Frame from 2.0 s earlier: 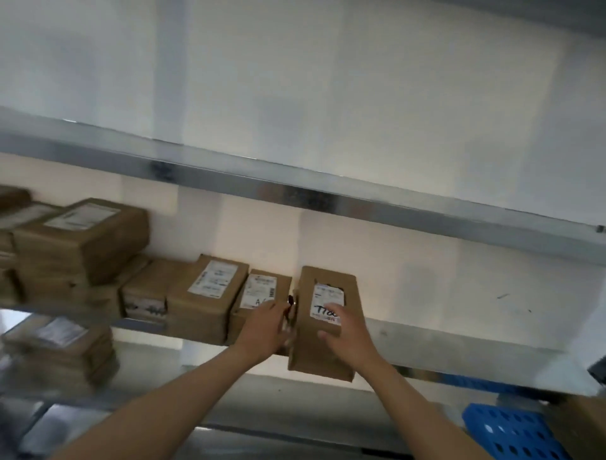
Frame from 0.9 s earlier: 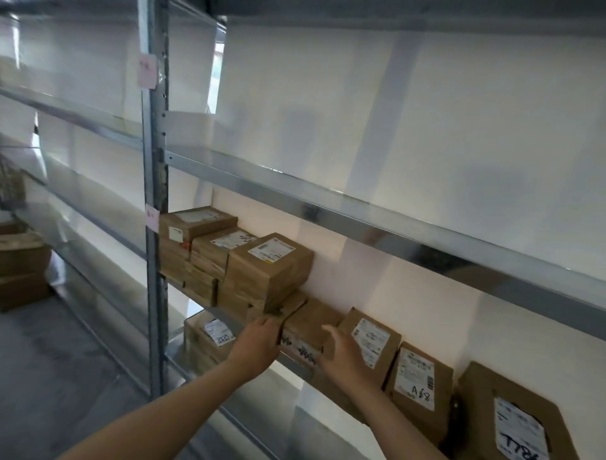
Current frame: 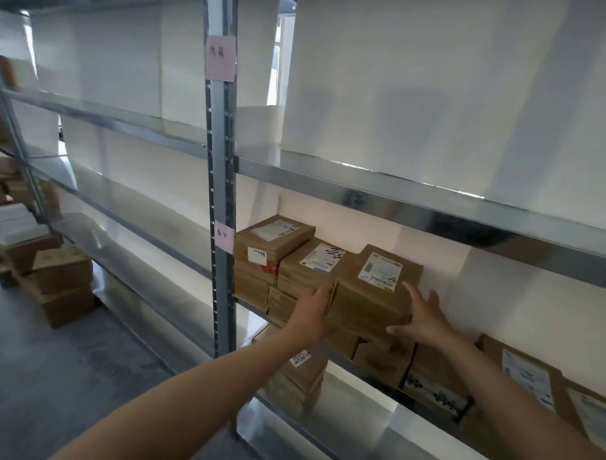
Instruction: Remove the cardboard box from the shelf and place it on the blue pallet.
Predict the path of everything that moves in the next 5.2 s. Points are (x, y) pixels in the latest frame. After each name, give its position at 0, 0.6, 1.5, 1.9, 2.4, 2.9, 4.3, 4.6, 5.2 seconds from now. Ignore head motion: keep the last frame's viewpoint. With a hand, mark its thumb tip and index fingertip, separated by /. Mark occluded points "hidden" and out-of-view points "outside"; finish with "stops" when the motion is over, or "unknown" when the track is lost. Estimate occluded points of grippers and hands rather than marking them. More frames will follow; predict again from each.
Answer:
large cardboard box with yellow-marked white label: (376, 287) (381, 285) (414, 322) outside hidden hidden hidden hidden hidden
left hand: (336, 322)/(333, 286) (361, 313)/(364, 270) (379, 348)/(404, 296) outside/(568, 439) unknown
right hand: (384, 330)/(403, 278) (373, 322)/(394, 279) (383, 360)/(440, 327) outside unknown

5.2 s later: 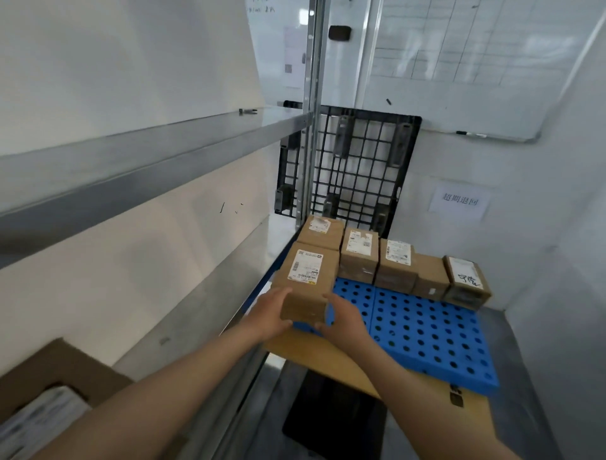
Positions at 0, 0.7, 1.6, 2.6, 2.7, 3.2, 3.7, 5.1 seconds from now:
left hand: (293, 318)/(293, 286) (264, 386)/(247, 345) unknown
right hand: (316, 322)/(322, 291) (304, 374)/(296, 336) unknown

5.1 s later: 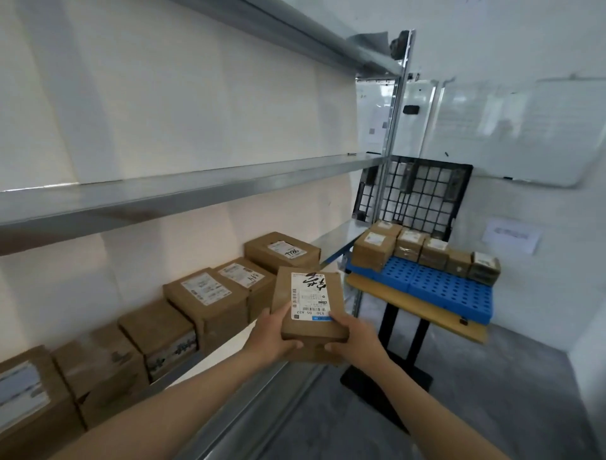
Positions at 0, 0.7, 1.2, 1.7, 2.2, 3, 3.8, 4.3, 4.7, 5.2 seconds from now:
cardboard box with scribbled blue-marked label: (310, 311) (402, 305) (407, 277) (413, 261) (411, 260) (405, 269) (406, 262) stops
left hand: (306, 342)/(291, 296) (396, 319)/(389, 284) (397, 283)/(393, 260) (407, 265)/(400, 242) (409, 259)/(400, 241) (395, 263)/(399, 247) (398, 256)/(398, 240) (367, 246)/(363, 236) (344, 254)/(339, 240) (284, 287)/(273, 267)
right hand: (325, 347)/(330, 310) (414, 326)/(422, 302) (410, 288)/(420, 272) (418, 266)/(425, 254) (422, 263)/(423, 251) (413, 268)/(414, 259) (412, 258)/(412, 247) (386, 244)/(381, 235) (359, 249)/(353, 238) (310, 270)/(296, 255)

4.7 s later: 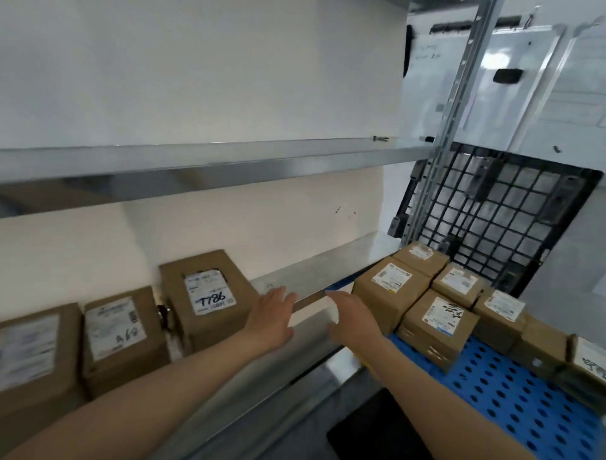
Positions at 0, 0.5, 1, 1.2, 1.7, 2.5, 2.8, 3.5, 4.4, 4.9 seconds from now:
left hand: (295, 323)/(298, 291) (107, 402)/(109, 351) outside outside unknown
right hand: (326, 319)/(324, 293) (167, 378)/(160, 334) outside outside unknown

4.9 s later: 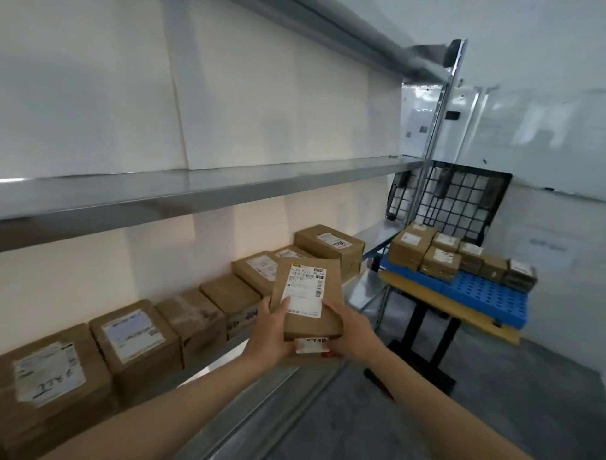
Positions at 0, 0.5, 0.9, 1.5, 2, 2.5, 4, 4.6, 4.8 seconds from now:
cardboard box with numbered side sticker and red tape: (307, 304) (404, 306) (433, 285) (482, 277) (504, 270) (486, 263) (477, 266) stops
left hand: (309, 339)/(287, 291) (400, 330)/(386, 288) (426, 305)/(417, 271) (476, 293)/(468, 265) (499, 283)/(491, 260) (480, 275)/(476, 256) (450, 270)/(439, 258) (361, 255)/(349, 240) (351, 253)/(335, 233)
right hand: (323, 341)/(324, 294) (418, 338)/(419, 299) (443, 311)/(447, 281) (490, 298)/(495, 277) (514, 286)/(515, 269) (493, 275)/(495, 264) (470, 268)/(466, 255) (372, 252)/(366, 237) (355, 253)/(347, 233)

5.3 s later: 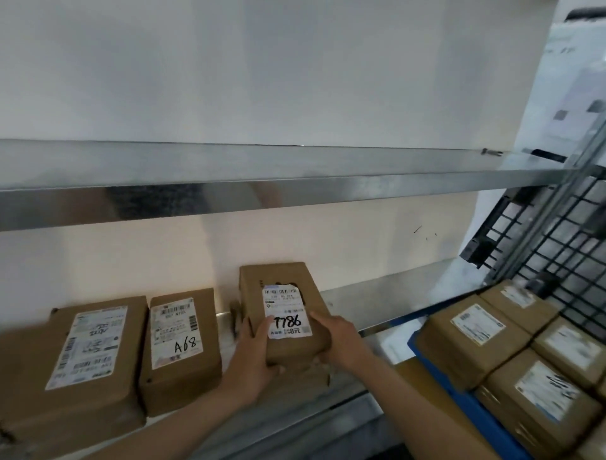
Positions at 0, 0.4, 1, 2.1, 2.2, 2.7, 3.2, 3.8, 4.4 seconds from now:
cardboard box marked 7786: (284, 321) (368, 326) outside outside outside outside outside outside hidden
left hand: (286, 365)/(272, 308) (368, 382)/(359, 313) outside outside outside outside outside/(573, 449) outside/(317, 417) outside/(73, 452)
right hand: (312, 357)/(310, 306) (400, 378)/(402, 313) outside outside outside outside outside outside/(418, 426) outside/(211, 421)

